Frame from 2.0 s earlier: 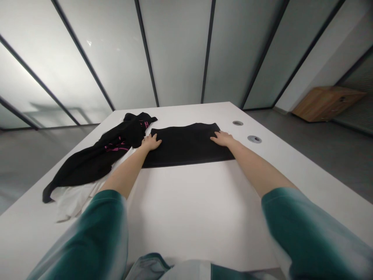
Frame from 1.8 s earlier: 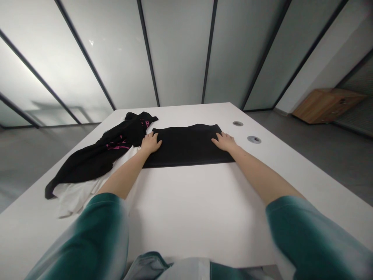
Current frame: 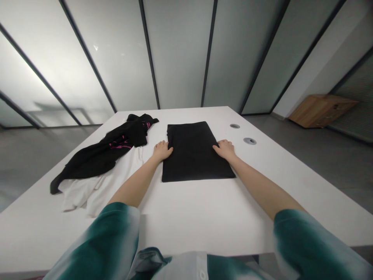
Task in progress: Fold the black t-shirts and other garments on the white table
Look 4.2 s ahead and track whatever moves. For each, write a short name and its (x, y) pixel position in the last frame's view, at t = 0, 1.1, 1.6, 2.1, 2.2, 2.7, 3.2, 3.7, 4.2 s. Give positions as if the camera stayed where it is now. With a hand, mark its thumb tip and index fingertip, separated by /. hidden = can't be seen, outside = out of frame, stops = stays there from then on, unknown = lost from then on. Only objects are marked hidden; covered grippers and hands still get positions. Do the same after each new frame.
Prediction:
plain black garment: (193, 151) (193, 152) (191, 148) (187, 119) (188, 137) (187, 142) (187, 142) (183, 139) (186, 146)
left hand: (171, 148)/(169, 144) (169, 146)/(172, 141) (167, 125)/(168, 127) (161, 116)/(162, 113) (160, 140)/(161, 137) (178, 152)/(176, 147) (176, 154)/(176, 148) (176, 150)/(173, 147) (177, 150)/(177, 143)
right hand: (214, 146)/(216, 145) (216, 145)/(213, 141) (219, 132)/(218, 132) (221, 114)/(219, 114) (220, 134)/(220, 134) (204, 148)/(203, 144) stops

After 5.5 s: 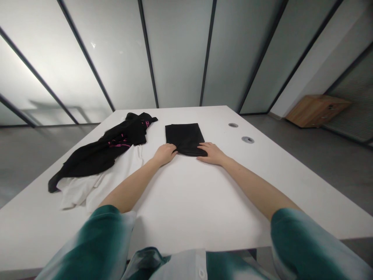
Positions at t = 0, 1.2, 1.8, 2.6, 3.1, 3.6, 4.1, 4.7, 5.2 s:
plain black garment: (185, 139) (191, 148) (193, 148) (193, 147) (191, 144) (243, 132) (250, 133) stops
left hand: (177, 151)/(177, 151) (177, 147)/(172, 137) (181, 146)/(178, 145) (180, 150)/(179, 140) (175, 146)/(174, 139) (172, 144)/(171, 139) (173, 146)/(171, 140) (174, 146)/(172, 140) (172, 149)/(169, 143)
right hand: (197, 158)/(196, 148) (209, 143)/(205, 143) (209, 141)/(208, 144) (206, 143)/(205, 136) (200, 154)/(197, 147) (237, 141)/(238, 137) (234, 141)/(238, 139) (232, 141)/(235, 140) (222, 141)/(223, 137)

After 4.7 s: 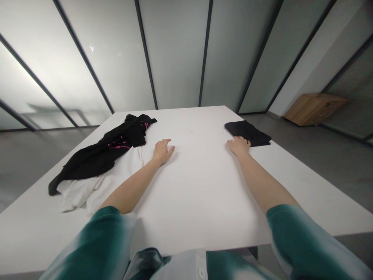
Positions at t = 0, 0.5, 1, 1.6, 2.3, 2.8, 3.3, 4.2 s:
black t-shirt with pink lettering: (107, 152) (107, 152) (107, 152) (107, 152) (104, 148) (153, 147) (155, 149) (165, 147)
left hand: (172, 147)/(171, 141) (171, 150)/(168, 144) (171, 151)/(168, 146) (169, 149)/(167, 145) (129, 118)/(133, 118) (188, 152)/(194, 149) (156, 133)/(156, 135) unknown
right hand: (230, 141)/(233, 140) (221, 141)/(221, 137) (208, 148)/(208, 143) (208, 148)/(208, 143) (208, 148)/(208, 143) (209, 148)/(209, 137) (205, 149)/(205, 149) (214, 128)/(215, 129)

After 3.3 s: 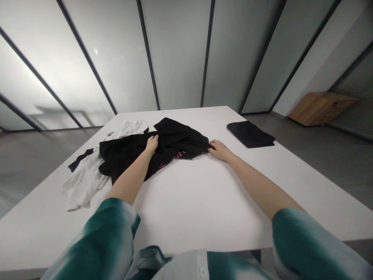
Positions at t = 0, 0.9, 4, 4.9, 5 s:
black t-shirt with pink lettering: (157, 149) (167, 148) (177, 136) (180, 134) (180, 135)
right hand: (207, 149)/(207, 150) (217, 129)/(217, 130) (198, 149)/(200, 144) (187, 156)/(187, 142) (187, 156)/(188, 143)

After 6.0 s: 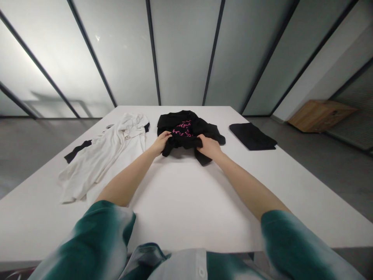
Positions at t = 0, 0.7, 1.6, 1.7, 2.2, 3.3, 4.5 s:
black t-shirt with pink lettering: (186, 133) (185, 151) (187, 153) (187, 153) (187, 161) stops
left hand: (173, 136)/(172, 136) (160, 140)/(163, 139) (165, 142)/(164, 140) (162, 144)/(164, 141) (167, 161)/(168, 161) (177, 146)/(175, 141) (139, 119)/(141, 120)

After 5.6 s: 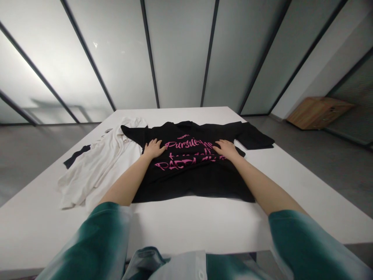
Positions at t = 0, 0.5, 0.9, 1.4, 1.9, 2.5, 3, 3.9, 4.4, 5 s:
black t-shirt with pink lettering: (188, 159) (188, 160) (188, 160) (188, 160) (189, 163) (189, 165) (189, 168) (190, 168) (191, 170) (190, 167)
left hand: (166, 146)/(161, 141) (165, 144)/(159, 140) (159, 141)/(154, 145) (166, 146)/(166, 145) stops
right hand: (213, 147)/(214, 142) (219, 145)/(222, 142) (222, 143)/(224, 147) (218, 146)/(216, 143) unknown

